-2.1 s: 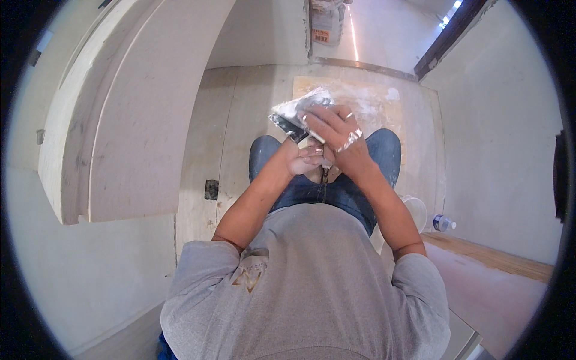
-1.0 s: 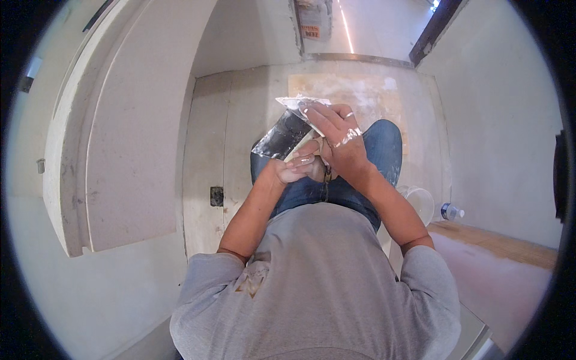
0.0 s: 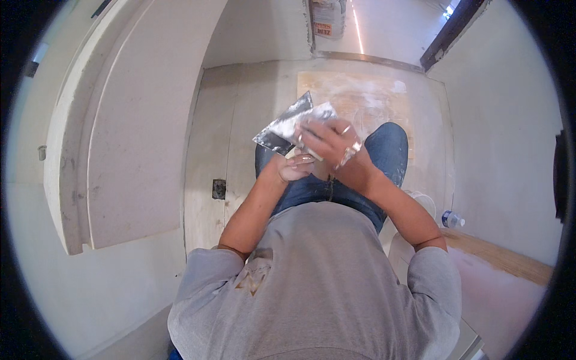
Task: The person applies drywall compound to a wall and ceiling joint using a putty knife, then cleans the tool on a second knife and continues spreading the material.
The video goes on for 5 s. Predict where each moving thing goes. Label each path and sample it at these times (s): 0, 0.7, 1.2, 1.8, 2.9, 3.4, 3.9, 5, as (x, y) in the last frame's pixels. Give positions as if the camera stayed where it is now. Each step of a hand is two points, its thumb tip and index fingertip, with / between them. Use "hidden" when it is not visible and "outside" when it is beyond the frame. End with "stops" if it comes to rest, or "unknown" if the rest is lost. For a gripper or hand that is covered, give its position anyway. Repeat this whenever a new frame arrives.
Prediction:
wide steel scraper with cream grip: (278, 133) (283, 135) (284, 132) (281, 117) (287, 134) (292, 119) (296, 106) (300, 130)
compound-smeared steel putty knife: (304, 124) (312, 110) (311, 105) (304, 133) (312, 129) (298, 132) (328, 121) (374, 95)
left hand: (298, 129)/(304, 135) (297, 123)/(306, 135) (296, 124)/(305, 134) (309, 138)/(323, 129) (315, 137)/(318, 150) (324, 149)/(324, 160) (293, 119)/(299, 118) (288, 132)/(285, 121)
right hand: (318, 146)/(306, 130) (324, 138)/(317, 116) (322, 136)/(314, 114) (324, 152)/(303, 143) (331, 158)/(309, 149) (325, 158)/(304, 149) (342, 147)/(330, 126) (389, 101)/(387, 88)

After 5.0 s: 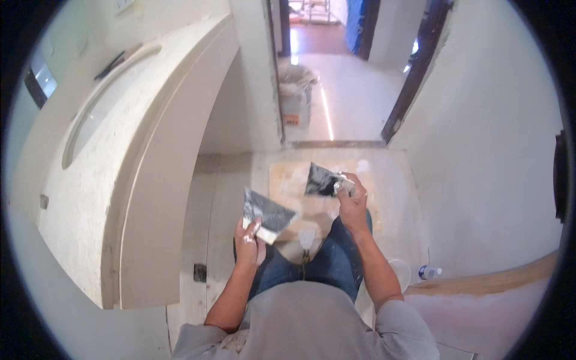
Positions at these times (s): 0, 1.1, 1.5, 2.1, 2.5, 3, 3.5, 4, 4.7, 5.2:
wide steel scraper with cream grip: (267, 217) (304, 212) (304, 210) (302, 211) (309, 213) (335, 225) (386, 251) (379, 252) (323, 223) (286, 210)
compound-smeared steel putty knife: (326, 182) (324, 170) (326, 191) (332, 181) (327, 186) (374, 238) (383, 278) (404, 274) (346, 222) (324, 197)
left hand: (257, 219)/(255, 210) (298, 205)/(290, 193) (298, 202)/(289, 188) (295, 203)/(289, 192) (301, 207)/(293, 194) (327, 212)/(325, 203) (384, 242)/(384, 236) (377, 242)/(377, 234) (328, 211)/(335, 207) (281, 205)/(277, 199)
right hand: (339, 185)/(336, 174) (316, 167)/(308, 171) (312, 186)/(298, 189) (319, 176)/(306, 177) (310, 187)/(302, 186) (385, 235)/(381, 232) (385, 295)/(388, 281) (405, 277)/(409, 276) (359, 212)/(350, 216) (327, 199)/(326, 195)

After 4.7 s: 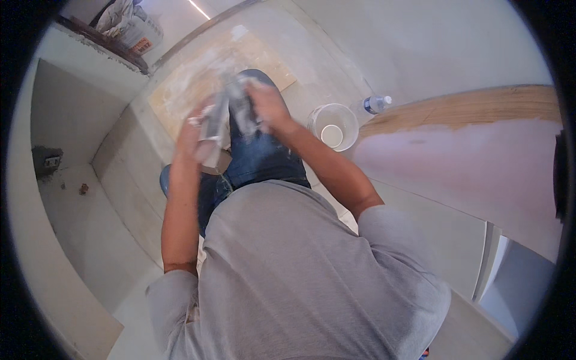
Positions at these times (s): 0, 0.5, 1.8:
wide steel scraper with cream grip: (214, 124) (170, 141) (151, 156)
compound-smeared steel putty knife: (241, 103) (199, 94) (176, 154)
left hand: (210, 107)/(217, 97) (160, 140)/(155, 138) (141, 162)/(135, 160)
right hand: (249, 82)/(242, 94) (202, 94)/(201, 89) (193, 162)/(172, 156)

